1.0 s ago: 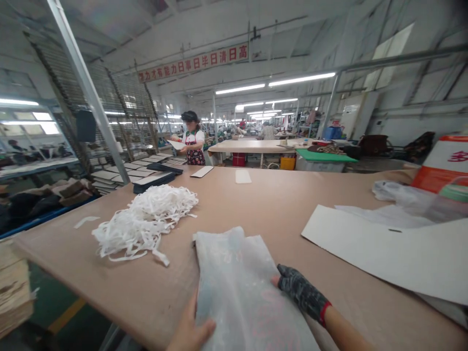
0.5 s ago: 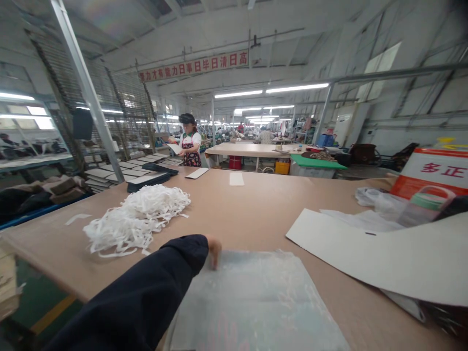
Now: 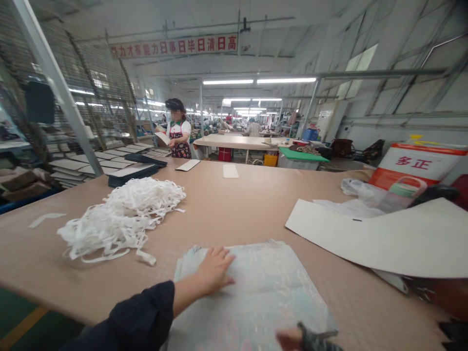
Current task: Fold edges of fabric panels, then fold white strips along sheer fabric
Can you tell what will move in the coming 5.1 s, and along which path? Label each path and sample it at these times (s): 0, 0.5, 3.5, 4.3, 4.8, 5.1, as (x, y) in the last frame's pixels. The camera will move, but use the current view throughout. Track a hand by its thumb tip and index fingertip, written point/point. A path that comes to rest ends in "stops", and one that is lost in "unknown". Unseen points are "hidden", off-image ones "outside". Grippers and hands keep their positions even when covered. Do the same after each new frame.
sheer pale grey fabric panels: (249, 300) (239, 286) (210, 269) stops
left hand: (231, 283)/(235, 258) (192, 284)/(188, 264) unknown

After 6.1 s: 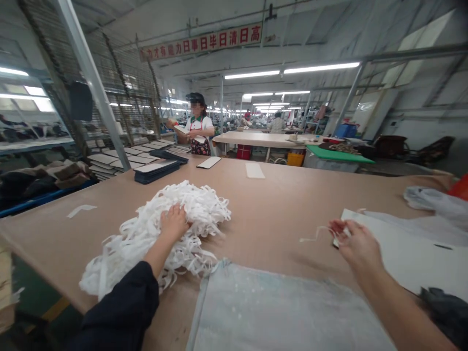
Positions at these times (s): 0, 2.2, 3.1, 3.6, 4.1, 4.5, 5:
pile of white strips: (161, 236) (191, 227) stops
single white strip: hidden hidden (297, 333) (284, 314) (282, 303) (274, 297) (271, 293)
left hand: (187, 223)/(184, 206) (310, 347)/(302, 315) (279, 322)/(277, 323) (265, 301)/(259, 306) (260, 291)/(259, 301) (246, 286)/(245, 291) (241, 284)/(241, 290)
right hand: (345, 219)/(349, 224) (346, 335)/outside (318, 340)/outside (311, 327)/(305, 331) (311, 322)/(307, 325) (309, 309)/(303, 309) (305, 303)/(300, 305)

